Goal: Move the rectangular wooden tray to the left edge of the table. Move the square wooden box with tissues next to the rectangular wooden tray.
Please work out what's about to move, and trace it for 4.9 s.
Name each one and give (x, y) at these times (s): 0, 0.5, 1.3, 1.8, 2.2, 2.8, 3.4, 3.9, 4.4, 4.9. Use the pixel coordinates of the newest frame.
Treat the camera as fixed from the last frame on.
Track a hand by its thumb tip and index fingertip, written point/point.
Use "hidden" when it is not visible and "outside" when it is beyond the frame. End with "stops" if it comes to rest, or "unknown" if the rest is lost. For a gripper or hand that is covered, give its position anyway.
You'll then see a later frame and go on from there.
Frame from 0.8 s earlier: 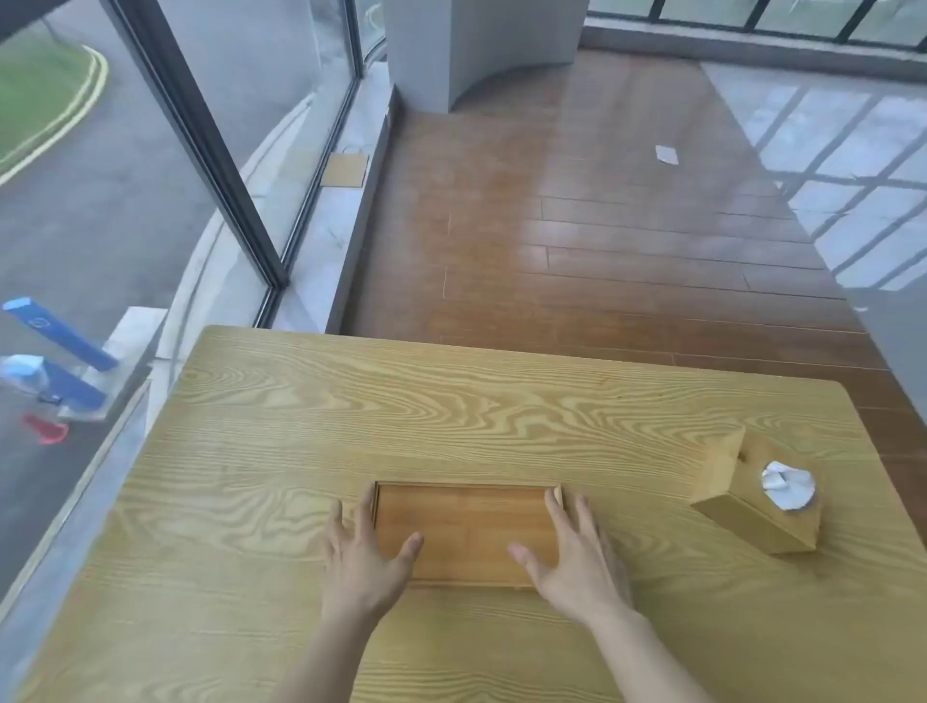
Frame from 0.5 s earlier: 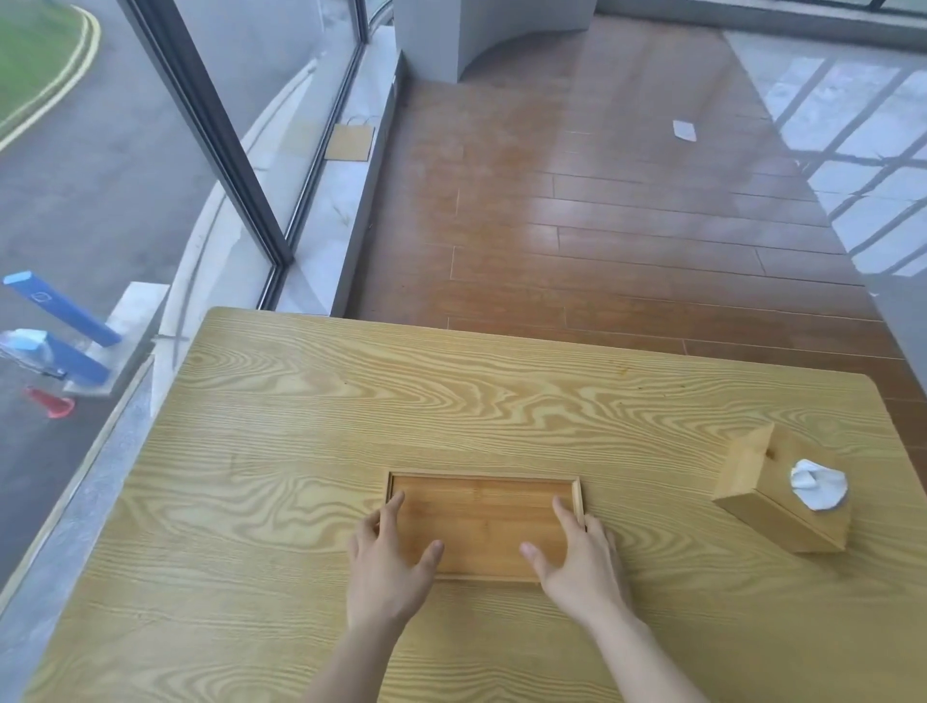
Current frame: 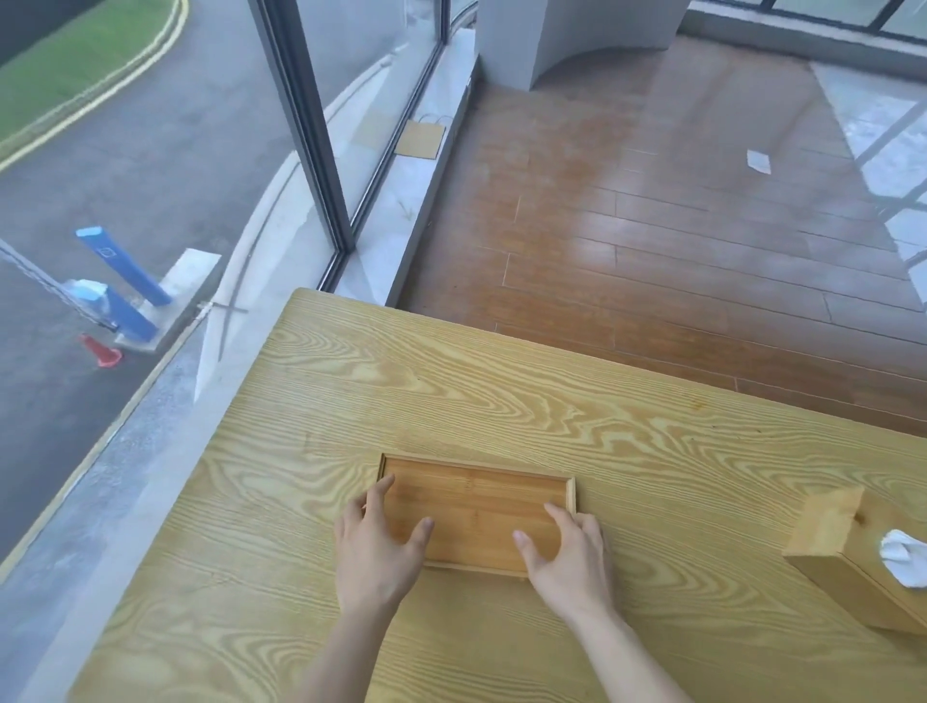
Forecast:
rectangular wooden tray: (475, 515) (310, 493) (224, 489) (247, 467) (247, 462) (246, 462) (265, 460) stops
square wooden tissue box: (866, 560) (866, 560) (866, 560) (866, 560) (866, 560) (866, 560) (866, 560) (866, 560) (816, 549) (785, 548)
left hand: (428, 519)/(387, 474) (264, 532)/(219, 517) (217, 557)/(158, 547) (256, 527)/(161, 482) (254, 522)/(155, 475) (257, 521)/(151, 467) (424, 494)/(357, 404) (743, 565)/(691, 467) (908, 632)/(832, 574) (850, 573)/(812, 521)
right hand: (517, 530)/(547, 502) (352, 467)/(382, 431) (235, 433)/(259, 396) (271, 494)/(274, 427) (270, 486)/(272, 428) (267, 480)/(277, 412) (455, 470)/(490, 408) (834, 521)/(861, 489) outside (892, 596)/(891, 576)

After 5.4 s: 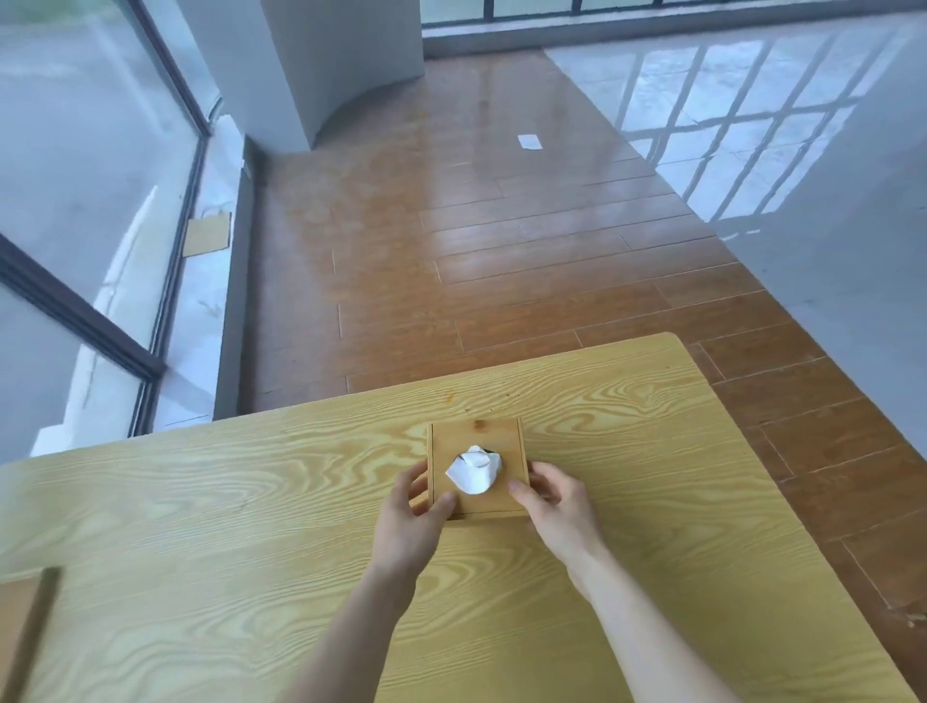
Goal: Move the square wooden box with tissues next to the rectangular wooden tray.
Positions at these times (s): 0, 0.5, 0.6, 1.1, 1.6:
square wooden tissue box: (477, 470) (247, 466) (199, 474) (102, 497) (89, 494)
left hand: (453, 492)/(430, 458) (112, 511)/(106, 487) (37, 523)/(36, 498) outside outside
right hand: (511, 485)/(510, 469) (206, 495)/(238, 464) (140, 504)/(178, 471) (32, 527)/(65, 498) (36, 521)/(39, 495)

